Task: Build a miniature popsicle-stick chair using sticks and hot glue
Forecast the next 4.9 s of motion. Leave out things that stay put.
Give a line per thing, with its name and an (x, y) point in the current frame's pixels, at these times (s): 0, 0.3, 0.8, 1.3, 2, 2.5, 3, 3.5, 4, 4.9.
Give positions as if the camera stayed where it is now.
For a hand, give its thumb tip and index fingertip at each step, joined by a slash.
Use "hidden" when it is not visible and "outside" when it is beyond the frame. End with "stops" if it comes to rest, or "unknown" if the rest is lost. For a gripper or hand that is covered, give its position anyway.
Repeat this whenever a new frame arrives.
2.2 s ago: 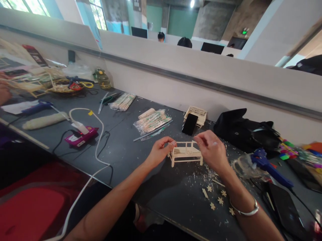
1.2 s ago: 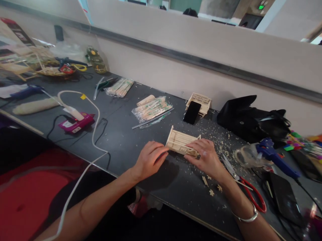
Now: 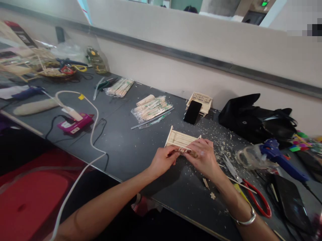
miniature wooden stick chair: (181, 141) (181, 141) (181, 141) (181, 142) (183, 145) (183, 145) (186, 147) (186, 145) (178, 144) (177, 145)
left hand: (180, 153)/(183, 153) (180, 153)/(183, 153) (179, 153)/(183, 152) (176, 155)/(179, 149) (181, 175)/(181, 181) (192, 184)/(182, 189) (177, 152)/(179, 147) (180, 144)/(179, 148) (173, 132)/(174, 136) (174, 131)/(173, 136)
right hand: (183, 149)/(185, 153) (183, 148)/(184, 154) (183, 149)/(184, 154) (185, 155)/(182, 144) (194, 169)/(186, 168) (193, 187)/(190, 192) (196, 234)/(184, 237) (189, 173)/(182, 168) (179, 161)/(179, 154) (206, 151)/(203, 144)

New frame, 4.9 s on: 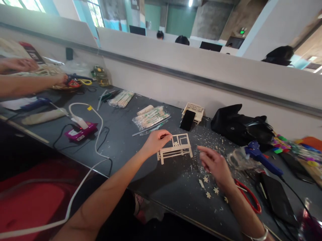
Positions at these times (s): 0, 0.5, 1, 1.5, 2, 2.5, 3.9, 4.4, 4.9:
miniature wooden stick chair: (175, 149) (175, 150) (173, 148) (169, 157) (170, 156) (173, 158) (172, 158) (172, 157) (173, 154)
left hand: (172, 136)/(171, 141) (171, 137)/(171, 141) (168, 133)/(171, 134) (184, 152)/(185, 147) (167, 137)/(169, 137) (167, 144)/(168, 144) (168, 147)/(170, 149) (169, 146)/(170, 147) (169, 141)/(171, 143)
right hand: (200, 152)/(197, 147) (238, 149)/(237, 155) (287, 173)/(300, 165) (236, 169)/(235, 167) (187, 159)/(188, 152) (181, 147)/(178, 143) (173, 145)/(171, 148) (189, 140)/(188, 136) (210, 177)/(205, 178)

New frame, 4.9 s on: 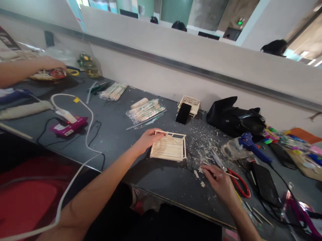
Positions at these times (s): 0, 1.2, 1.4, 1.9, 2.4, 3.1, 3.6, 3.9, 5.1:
miniature wooden stick chair: (169, 147) (166, 141) stops
small wooden flower piece: (201, 170) (199, 167) (198, 168) (188, 176) (184, 161) (199, 158) (194, 166) (193, 170) (169, 173)
left hand: (164, 134)/(166, 136) (153, 145)/(164, 138) (153, 159)/(166, 152) (191, 176)/(187, 179) (185, 159)/(180, 163) (179, 178)/(185, 179) (196, 170)/(192, 172) (195, 170)/(192, 173) (171, 171)/(167, 176)
right hand: (205, 168)/(200, 169) (201, 167)/(196, 163) (198, 168)/(193, 165) (187, 182)/(184, 170) (206, 161)/(202, 174) (201, 157)/(199, 164) (196, 168)/(193, 168) (190, 174)/(187, 182) unknown

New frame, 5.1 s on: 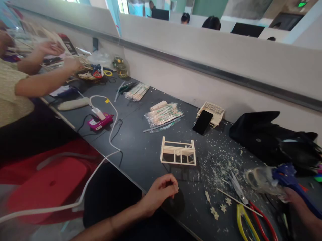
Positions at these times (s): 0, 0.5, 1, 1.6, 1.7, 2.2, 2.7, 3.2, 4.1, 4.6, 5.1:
small wooden flower piece: (177, 190) (178, 183) (179, 188) stops
blue hot glue gun: hidden (295, 184) (247, 179) (221, 163) (218, 164) (210, 165) (208, 165) (207, 165) (207, 165) (208, 166) (214, 168)

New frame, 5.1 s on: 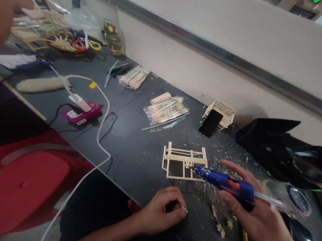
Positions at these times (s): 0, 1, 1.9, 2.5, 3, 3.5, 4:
small wooden flower piece: (185, 210) (185, 210) (175, 205) (170, 186) (185, 194) (195, 205) (195, 207)
blue hot glue gun: (227, 183) (227, 181) (232, 194) (231, 193) (243, 215) (254, 224) (256, 228)
left hand: (187, 212)/(183, 217) (188, 211)/(184, 217) (172, 202)/(176, 205) (169, 187)/(173, 186) (189, 193)/(182, 192) (199, 205)/(190, 202) (200, 209)/(192, 204)
right hand: (224, 186)/(222, 164) (224, 182)/(223, 165) (226, 196)/(224, 172) (227, 197)/(223, 173) (241, 221)/(228, 184) (254, 234)/(237, 190) (258, 239)/(238, 194)

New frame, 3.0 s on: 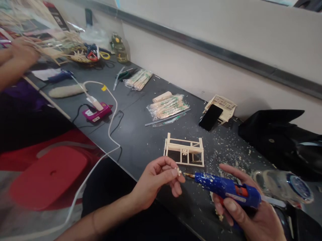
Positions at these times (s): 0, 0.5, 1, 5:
small wooden flower piece: (179, 172) (186, 179) (186, 181) (188, 155)
blue hot glue gun: (229, 189) (238, 196) (240, 199) (310, 189)
left hand: (181, 170)/(177, 172) (189, 178)/(183, 179) (189, 181)/(185, 180) (187, 154)/(184, 157)
right hand: (224, 191)/(220, 167) (234, 200)/(228, 172) (237, 203)/(229, 175) (255, 198)/(251, 180)

